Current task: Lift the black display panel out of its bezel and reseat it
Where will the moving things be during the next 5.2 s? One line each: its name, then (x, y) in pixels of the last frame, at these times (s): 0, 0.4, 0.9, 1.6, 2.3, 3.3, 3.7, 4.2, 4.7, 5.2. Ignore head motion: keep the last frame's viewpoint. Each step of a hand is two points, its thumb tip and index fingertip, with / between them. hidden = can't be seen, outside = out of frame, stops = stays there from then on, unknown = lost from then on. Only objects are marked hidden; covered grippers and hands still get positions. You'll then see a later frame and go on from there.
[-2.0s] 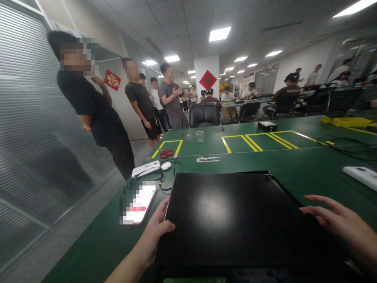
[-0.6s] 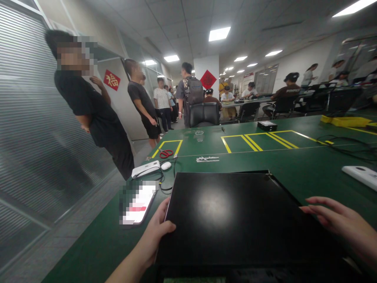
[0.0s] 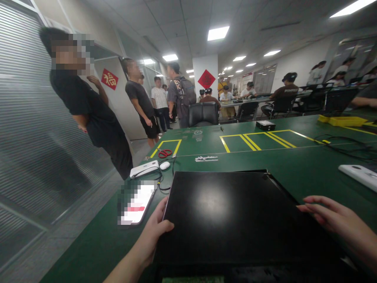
left hand: (174, 225)/(175, 194) (178, 224)/(179, 192) (178, 225)/(180, 193) (178, 227)/(180, 194) (178, 227)/(180, 195) (180, 213)/(176, 195) (179, 213)/(177, 196) (180, 218)/(177, 203) (178, 222)/(177, 205) (178, 222)/(177, 206)

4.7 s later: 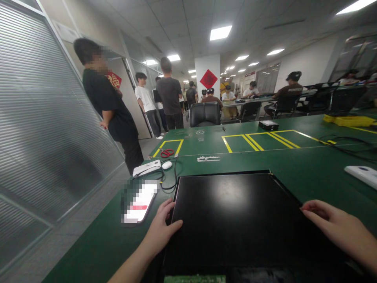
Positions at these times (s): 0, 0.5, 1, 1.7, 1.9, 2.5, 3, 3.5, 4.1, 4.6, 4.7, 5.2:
left hand: (180, 221)/(179, 205) (180, 221)/(179, 206) (180, 221)/(179, 205) (182, 266)/(194, 230) (180, 278)/(194, 241) (173, 273)/(193, 231) (171, 273)/(189, 224) (168, 272)/(189, 226) (175, 233)/(179, 209) (170, 219)/(174, 208) stops
right hand: (303, 208)/(303, 214) (302, 208)/(303, 214) (303, 209)/(303, 214) (303, 208)/(304, 215) (302, 208)/(303, 215) (302, 208)/(303, 214) (303, 208)/(304, 215) (303, 209)/(304, 215) (305, 207)/(304, 211) (307, 211)/(304, 208) stops

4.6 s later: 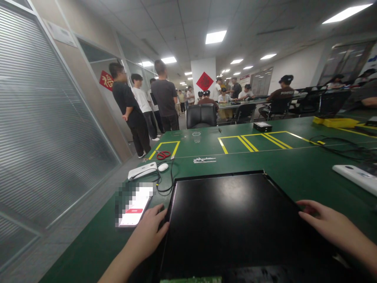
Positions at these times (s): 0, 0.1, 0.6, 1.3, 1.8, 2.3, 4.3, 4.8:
black display panel: (232, 221) (232, 221) (232, 221) (232, 221) (232, 219) (231, 216) (232, 213) (231, 212)
left hand: (166, 222)/(170, 210) (165, 222)/(172, 211) (165, 220)/(171, 212) (165, 220)/(168, 227) (164, 220)/(159, 224) (171, 209)/(158, 217) unknown

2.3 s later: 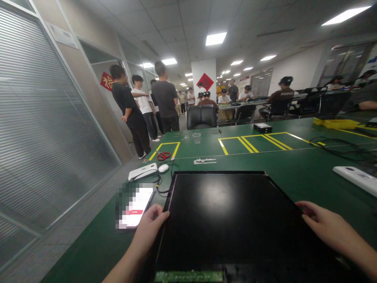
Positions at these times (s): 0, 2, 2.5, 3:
black display panel: (232, 218) (232, 215) (232, 213) (231, 210)
right hand: (301, 212)/(295, 208) (302, 212)/(295, 208) (301, 212)/(294, 208) (294, 205)/(291, 203)

